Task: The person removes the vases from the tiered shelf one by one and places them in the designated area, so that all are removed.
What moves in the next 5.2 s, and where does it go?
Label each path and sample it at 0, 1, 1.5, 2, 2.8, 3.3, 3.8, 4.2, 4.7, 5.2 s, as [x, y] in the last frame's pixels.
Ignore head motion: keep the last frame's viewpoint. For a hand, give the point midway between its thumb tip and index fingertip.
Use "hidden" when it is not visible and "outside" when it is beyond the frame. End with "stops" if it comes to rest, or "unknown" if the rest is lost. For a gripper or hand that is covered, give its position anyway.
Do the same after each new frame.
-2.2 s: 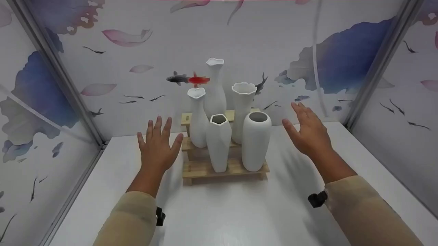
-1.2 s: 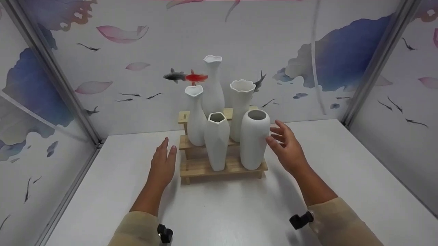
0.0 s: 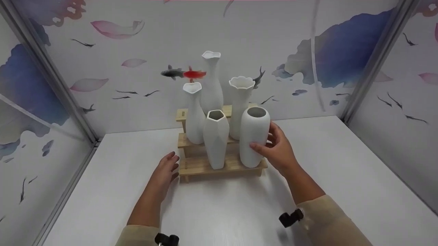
white rounded cylindrical vase: [254, 137] [264, 136] [283, 136] [293, 132] [283, 126] [278, 123] stops
left hand: [179, 154] [184, 166] stops
right hand: [259, 133] [268, 131] [289, 130] [299, 126] [288, 120] [284, 118] [284, 118] [288, 116] [289, 118] [270, 124]

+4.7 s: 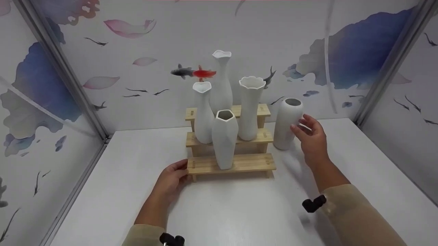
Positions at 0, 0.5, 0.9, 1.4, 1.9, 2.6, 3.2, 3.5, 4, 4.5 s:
white faceted vase with pentagonal mouth: [225, 139] [225, 139] [225, 139] [225, 139] [225, 139] [224, 139] [230, 140] [239, 141] [261, 141] [288, 141]
right hand: [300, 120] [280, 126] [264, 129] [248, 131] [236, 135] [229, 137] [235, 137] [244, 138] [265, 139] [292, 136]

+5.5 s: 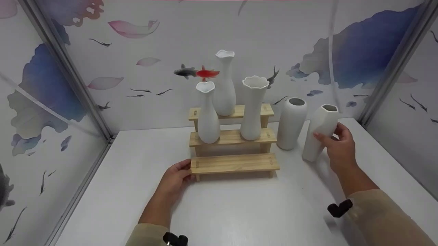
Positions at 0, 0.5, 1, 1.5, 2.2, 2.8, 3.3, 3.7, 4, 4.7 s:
white faceted vase with pentagonal mouth: [320, 133] [321, 125] stops
right hand: [324, 127] [326, 120] [324, 118] [324, 119] [328, 126] [315, 128] [294, 127] [281, 123] [274, 119] [263, 107]

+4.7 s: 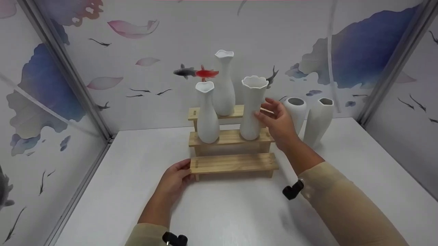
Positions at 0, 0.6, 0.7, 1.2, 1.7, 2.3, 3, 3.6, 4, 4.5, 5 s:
white vase with wide scalloped rim: [252, 109] [252, 108] [252, 108] [259, 109] [281, 112] [311, 124] [340, 132] [349, 132] [347, 127] [344, 124] [344, 124]
right hand: [263, 107] [256, 104] [255, 104] [261, 104] [284, 107] [314, 120] [341, 128] [351, 127] [352, 120] stops

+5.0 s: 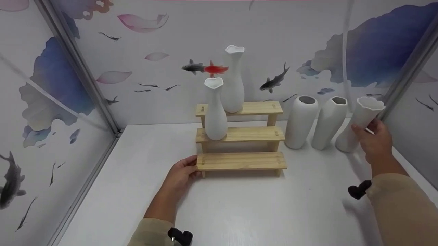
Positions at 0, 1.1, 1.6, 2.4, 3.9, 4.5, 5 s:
right hand: [362, 119] [355, 128] [338, 130] [308, 135] [262, 133] [245, 125] [234, 123]

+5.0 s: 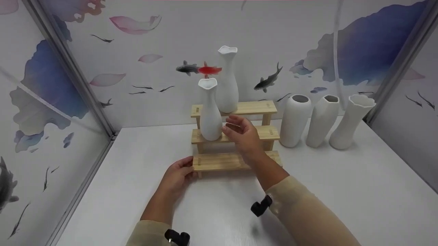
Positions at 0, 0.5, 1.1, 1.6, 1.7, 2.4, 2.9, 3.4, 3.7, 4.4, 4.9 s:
white narrow-necked teardrop vase: [210, 111] [210, 111] [210, 111] [214, 111] [217, 112] [253, 118] [279, 126] [307, 125] [314, 128] [314, 138] [314, 140]
right hand: [228, 123] [220, 120] [215, 121] [219, 122] [222, 122] [255, 129] [280, 136] [307, 134] [314, 135] [313, 146] [313, 148]

